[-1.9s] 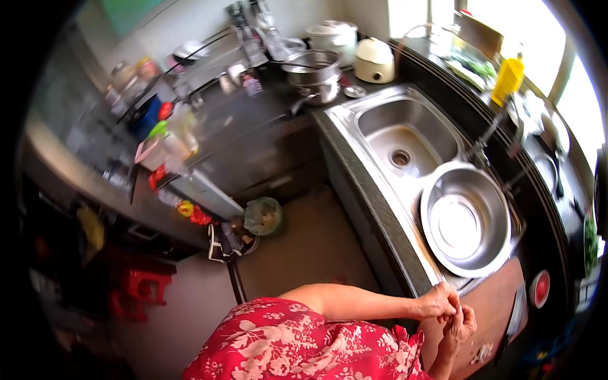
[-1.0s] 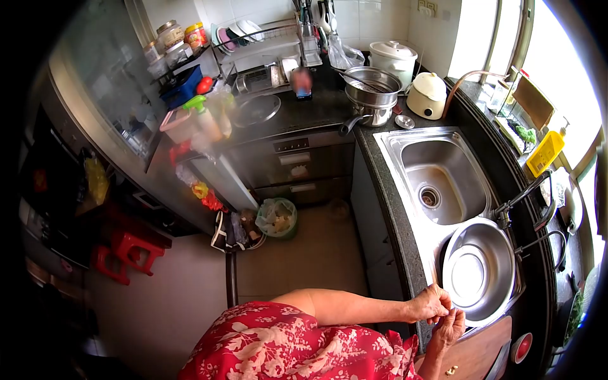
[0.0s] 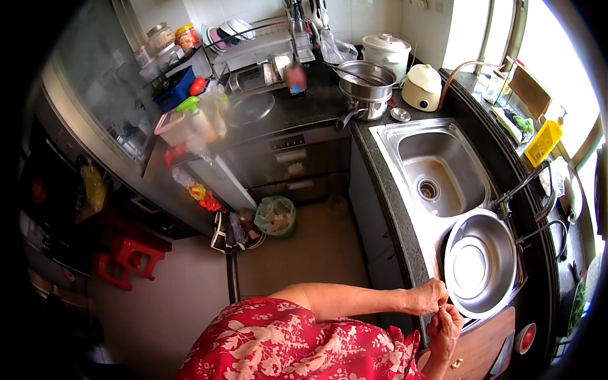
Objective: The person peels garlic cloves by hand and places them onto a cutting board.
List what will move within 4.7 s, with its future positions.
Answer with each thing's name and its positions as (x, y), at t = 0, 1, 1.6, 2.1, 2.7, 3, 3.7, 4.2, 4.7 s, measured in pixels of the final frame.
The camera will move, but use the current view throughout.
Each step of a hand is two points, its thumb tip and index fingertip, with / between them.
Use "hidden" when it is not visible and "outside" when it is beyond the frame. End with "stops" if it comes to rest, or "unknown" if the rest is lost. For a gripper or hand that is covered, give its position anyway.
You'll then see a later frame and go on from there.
left hand: (441, 308)/(440, 305) (430, 316)/(425, 313) (438, 314)/(433, 312) (443, 302)/(442, 305) (438, 304)/(437, 304) (434, 308)/(437, 308) (430, 304)/(430, 308) (429, 304)/(428, 305) (434, 308)/(432, 308)
right hand: (445, 307)/(441, 310) (432, 312)/(428, 318) (444, 309)/(439, 313) (450, 306)/(445, 308) (443, 303)/(438, 308) (443, 307)/(438, 309) (430, 308)/(426, 307) (428, 311)/(422, 313) (436, 311)/(432, 312)

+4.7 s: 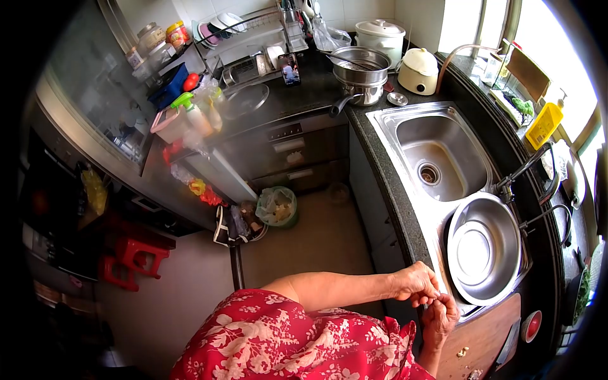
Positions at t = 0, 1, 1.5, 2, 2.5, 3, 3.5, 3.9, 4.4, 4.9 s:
small garlic clove: (438, 297) (439, 296) (435, 298) (438, 289) (440, 279) (439, 274) (434, 274) (445, 305) (454, 337) (462, 350)
left hand: (438, 295)/(435, 295) (441, 291)/(439, 292) (434, 297)/(433, 297) (434, 293)/(436, 297) (441, 273)/(443, 274) (439, 270)/(440, 270) (435, 272)/(435, 273) (436, 265)/(440, 267) (463, 336)/(464, 335) (466, 353)/(470, 351)
right hand: (439, 298)/(436, 299) (442, 299)/(438, 299) (438, 300)/(434, 301) (443, 292)/(437, 298) (458, 297)/(452, 298) (451, 298)/(450, 298) (444, 298)/(444, 294) (451, 300)/(448, 298) (460, 360)/(458, 359) (471, 365)/(471, 368)

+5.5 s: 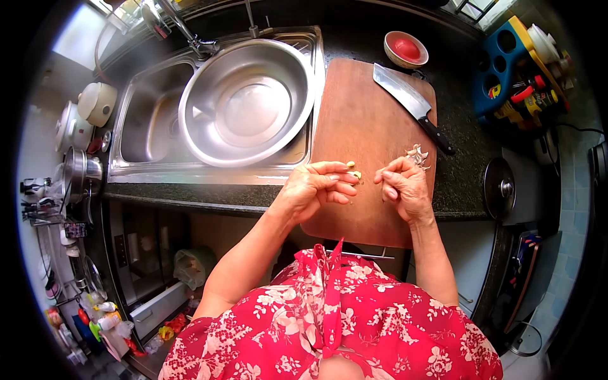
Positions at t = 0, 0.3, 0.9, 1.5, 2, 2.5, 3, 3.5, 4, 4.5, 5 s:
small garlic clove: hidden hidden (421, 190) (355, 191) (284, 192) (212, 197) (209, 200) (202, 204) (198, 210) (194, 216) (191, 222)
left hand: (336, 174)/(347, 167) (341, 191)/(353, 180) (336, 195)/(343, 192) (329, 202)/(335, 198) (282, 200)/(291, 202) (203, 198)/(215, 201) (202, 201)/(213, 212) (192, 206)/(203, 216) (190, 215)/(194, 217) (189, 223)/(194, 223) (187, 222)/(191, 224)
right hand: (386, 171)/(389, 171) (359, 178)/(355, 174) (420, 190)/(421, 188) (408, 180)/(408, 180) (283, 185)/(294, 190) (215, 191)/(214, 190) (219, 201)/(218, 202) (208, 202)/(209, 207) (201, 214)/(204, 218) (194, 226)/(199, 228) (192, 226)/(196, 226)

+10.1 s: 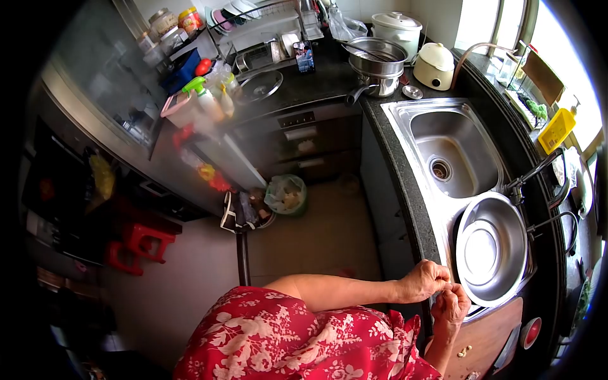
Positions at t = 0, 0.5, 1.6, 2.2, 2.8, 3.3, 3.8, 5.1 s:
right hand: (450, 288)/(444, 289) (451, 286)/(445, 290) (449, 285)/(443, 290) (453, 287)/(449, 291) (438, 287)/(434, 287) (435, 291)/(432, 291) (439, 292)/(432, 292) (437, 287)/(431, 291)

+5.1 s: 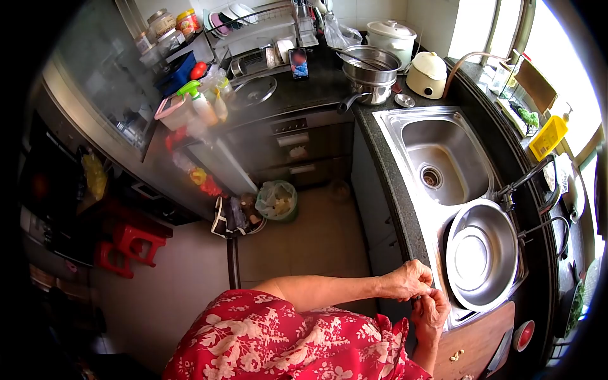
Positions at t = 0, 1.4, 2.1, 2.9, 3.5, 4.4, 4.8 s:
small garlic clove: (430, 292) (428, 288) (437, 287) (443, 298) (436, 304) (441, 335) (457, 356)
left hand: (431, 292)/(424, 292) (421, 288)/(425, 292) (426, 300)/(434, 295) (440, 288)/(445, 290) (438, 305)/(445, 303) (443, 338)/(443, 336) (453, 358)/(453, 357)
right hand: (427, 292)/(421, 296) (430, 291)/(426, 294) (445, 285)/(439, 289) (455, 304)/(452, 302) (443, 300)/(438, 300) (458, 351)/(457, 349) outside

